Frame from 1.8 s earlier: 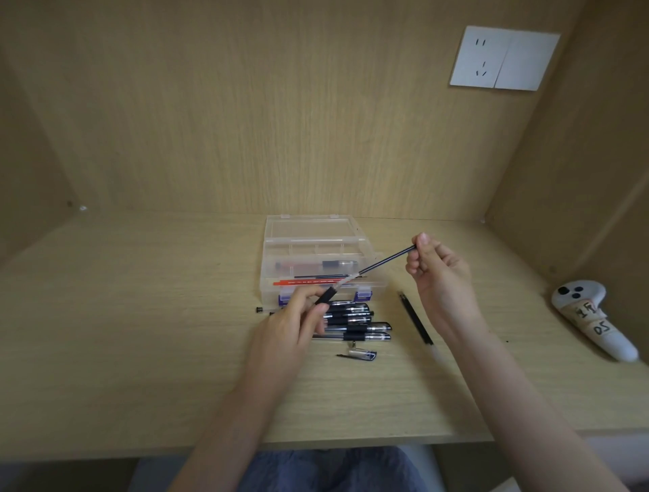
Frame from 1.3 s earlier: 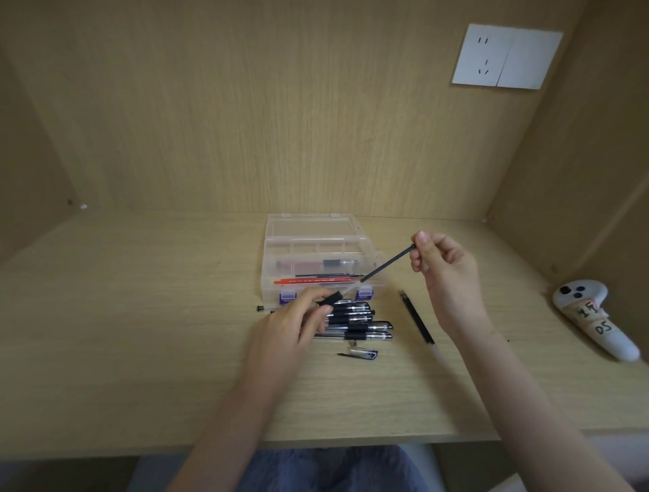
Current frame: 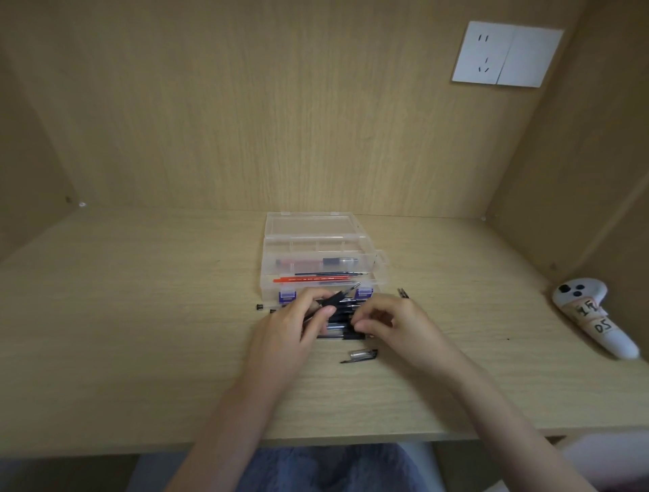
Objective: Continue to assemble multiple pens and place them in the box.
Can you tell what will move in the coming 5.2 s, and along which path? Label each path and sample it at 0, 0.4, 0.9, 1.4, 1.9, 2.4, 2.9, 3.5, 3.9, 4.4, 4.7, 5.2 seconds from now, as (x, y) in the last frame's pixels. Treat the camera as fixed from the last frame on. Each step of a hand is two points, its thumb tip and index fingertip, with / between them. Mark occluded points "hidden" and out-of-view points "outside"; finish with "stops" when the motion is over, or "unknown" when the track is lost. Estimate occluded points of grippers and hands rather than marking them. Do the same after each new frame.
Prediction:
black gel pen: (318, 306) (320, 308) (317, 310) (316, 318) (316, 321) (319, 312) (321, 313) (321, 308) (320, 311) (322, 312) (325, 312) (325, 320)
clear pen cap with black clip: (361, 355) (361, 355) (361, 355) (361, 355) (361, 355) (361, 355) (361, 355) (363, 356) (395, 296) (381, 294) (380, 295) (365, 315)
metal pen tip cone: (357, 326) (373, 283) (360, 293) (354, 306) (355, 308) (363, 302) (364, 304) (366, 297) (367, 298) hidden hidden hidden
left hand: (331, 309)/(335, 295) (334, 311)/(336, 299) (337, 314)/(336, 298) (336, 321)/(333, 306) (349, 319)/(338, 290) (338, 306)/(338, 285) (340, 311)/(342, 297) (336, 308)/(336, 300) (335, 311)/(334, 301) (335, 311)/(336, 304) (337, 312)/(336, 304) (338, 317)/(337, 313)
right hand: (355, 325)/(353, 325) (374, 282)/(371, 277) (356, 299)/(354, 290) (352, 307)/(352, 305) (352, 305)/(352, 304) (364, 298)/(362, 301) (366, 301)/(362, 302) (363, 363)/(358, 349) (401, 301)/(390, 295) (385, 295)/(374, 288) (384, 296)/(374, 289) (367, 314)/(356, 306)

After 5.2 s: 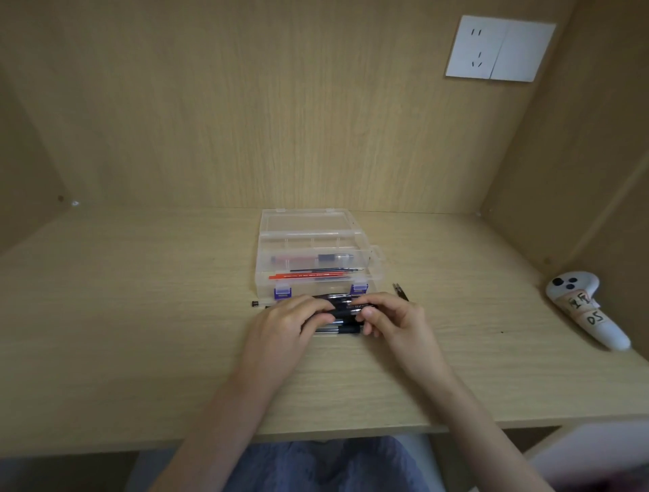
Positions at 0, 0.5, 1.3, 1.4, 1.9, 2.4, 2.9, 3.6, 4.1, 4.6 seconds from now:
black gel pen: (319, 315) (304, 240) (302, 248) stops
black gel pen: (330, 331) (330, 331) (330, 331) (330, 331) (332, 323) (324, 323) (323, 331) (321, 332) (314, 329) (314, 326)
clear pen cap with black clip: (359, 309) (338, 235) hidden hidden hidden hidden hidden hidden hidden hidden
clear pen cap with black clip: hidden hidden hidden hidden hidden (368, 319) (365, 324) (363, 324) (366, 321) (343, 342)
left hand: (333, 313)/(332, 308) (306, 239)/(313, 232) (346, 292)/(347, 291) (346, 325)/(347, 317) (337, 323)/(335, 320) (356, 326)/(348, 319) (357, 327)/(351, 325) (358, 328)/(359, 317) (357, 329)/(348, 297) (341, 330)/(335, 318)
right hand: (362, 309)/(351, 301) (365, 309)/(357, 317) (374, 307)/(364, 311) (374, 308)/(363, 311) (361, 315)/(356, 312) (354, 323)/(354, 318) (355, 325)/(351, 323) (353, 328)/(358, 325) (357, 322)/(361, 319) (344, 335)/(347, 316)

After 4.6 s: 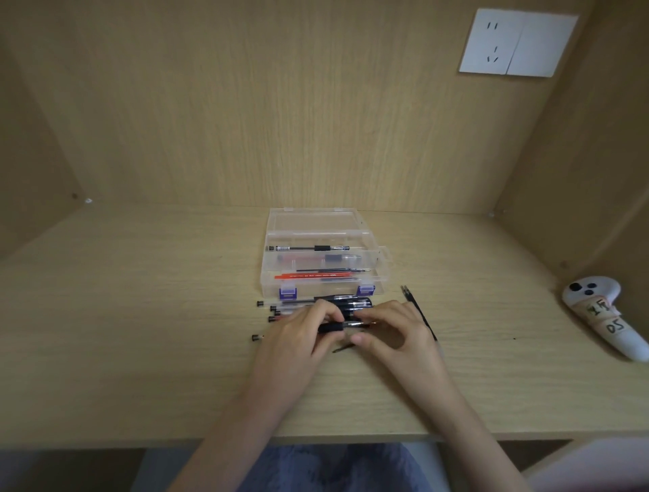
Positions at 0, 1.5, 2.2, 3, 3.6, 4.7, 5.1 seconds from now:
black gel pen: (317, 329) (319, 332) (320, 328) (310, 316) (311, 321) (314, 332) (314, 331)
metal pen tip cone: (363, 324) (371, 321) (368, 323) (383, 312) (369, 330) stops
black ink refill: hidden hidden hidden hidden hidden (444, 312) (426, 319)
left hand: (346, 333)/(340, 320) (349, 340)/(342, 322) (347, 334)/(342, 321) (333, 316)/(328, 313) (337, 318)/(333, 314) (344, 327)/(343, 316) (344, 326)/(345, 315)
right hand: (348, 338)/(352, 318) (364, 330)/(363, 316) (363, 322)/(364, 318) (378, 314)/(379, 310) (367, 339)/(359, 322) (435, 270)/(434, 281) (421, 281)/(423, 288)

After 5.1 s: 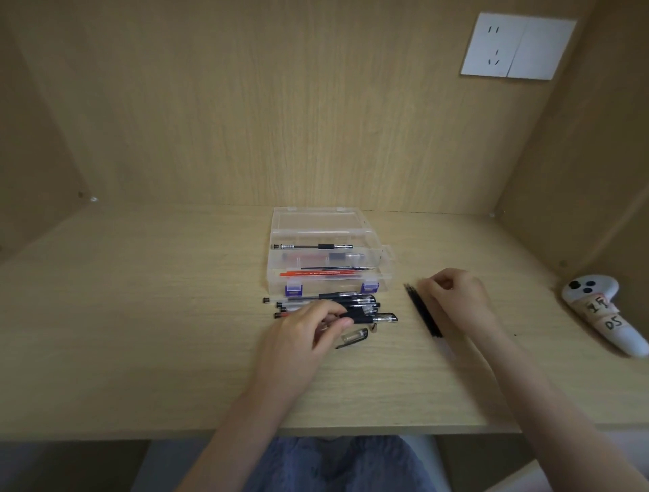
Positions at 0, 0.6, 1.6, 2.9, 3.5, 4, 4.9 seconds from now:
metal pen tip cone: (373, 328) (373, 328) (373, 328) (373, 328) (375, 327) (386, 303) (372, 303)
black ink refill: (334, 270) (334, 270) (328, 268) (393, 272) hidden hidden hidden
left hand: (351, 320)/(350, 311) (350, 319)/(348, 311) (349, 319)/(349, 311) (340, 311)/(337, 304) (343, 314)/(337, 304) (345, 319)/(340, 307) (348, 323)/(343, 309)
right hand: (424, 279)/(426, 286) (338, 262)/(353, 281) (348, 272)/(344, 267) (423, 243)/(410, 253) (378, 326)/(371, 315) (385, 309)/(383, 302) (368, 308)/(365, 300)

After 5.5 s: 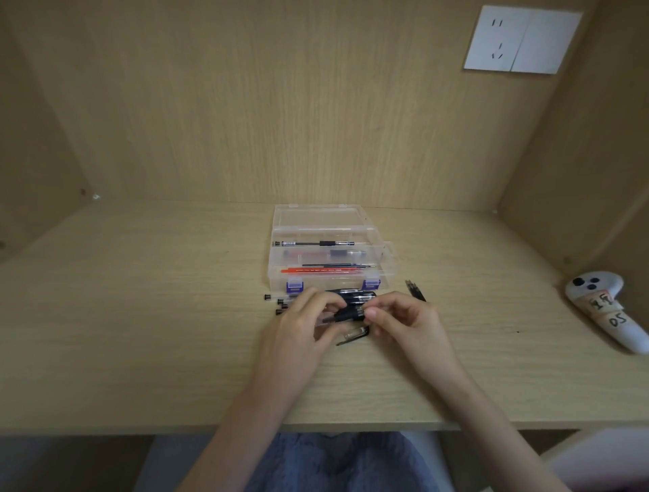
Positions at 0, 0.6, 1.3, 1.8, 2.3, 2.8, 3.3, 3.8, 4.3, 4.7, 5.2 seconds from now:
black gel pen: (324, 320) (325, 313) (325, 319) (319, 304) (320, 309) (325, 312) (327, 321) (331, 321) (318, 226) (326, 242) (326, 242)
clear pen cap with black clip: (354, 336) (354, 336) (354, 336) (354, 335) (391, 296) (372, 301) (366, 315) (366, 316) (348, 223) hidden hidden
metal pen tip cone: (367, 311) (368, 307) (368, 309) (358, 284) (367, 296) hidden hidden hidden hidden hidden hidden
left hand: (351, 324)/(347, 304) (343, 307)/(346, 297) (347, 321)/(343, 308) (332, 305)/(330, 295) (340, 310)/(340, 295) (346, 313)/(344, 300) (346, 323)/(347, 313) (347, 324)/(350, 311) (318, 227)/(328, 219) (335, 231)/(343, 227) (359, 325)/(364, 303)
right hand: (364, 313)/(362, 309) (366, 308)/(364, 305) (367, 309)/(364, 304) (361, 335)/(357, 323) (392, 301)/(387, 294) (371, 302)/(365, 294) (371, 317)/(365, 308) (369, 318)/(361, 308) (384, 300)/(370, 301) (379, 305)/(369, 304) (383, 312)/(374, 303)

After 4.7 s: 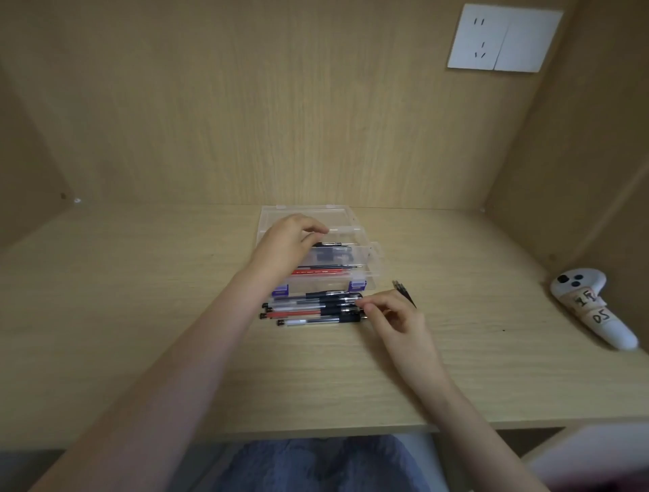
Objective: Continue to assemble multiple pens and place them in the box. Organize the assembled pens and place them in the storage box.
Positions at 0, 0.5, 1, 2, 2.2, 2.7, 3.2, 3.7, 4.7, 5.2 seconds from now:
black gel pen: (328, 320) (328, 320) (315, 321) (299, 319) (303, 322) (305, 325) (311, 328) (311, 329) (302, 318) (307, 320)
metal pen tip cone: hidden hidden hidden (346, 306) (349, 311) (349, 323) (354, 324) (355, 323) (348, 334) (348, 339)
left hand: (320, 232)/(328, 228) (344, 328)/(349, 305) (335, 327)/(334, 314) (339, 319)/(328, 296) (332, 319)/(328, 306) (340, 326)/(338, 318) (346, 340)/(340, 313) (340, 334)/(334, 317) (331, 311)/(323, 303) (335, 317)/(329, 308)
right hand: (365, 306)/(354, 305) (369, 313)/(359, 305) (345, 330)/(346, 318) (347, 327)/(351, 321) (342, 331)/(345, 312) (348, 330)/(347, 322) (348, 330)/(351, 322) (349, 328)/(352, 319) (339, 340)/(342, 331) (356, 315)/(349, 308)

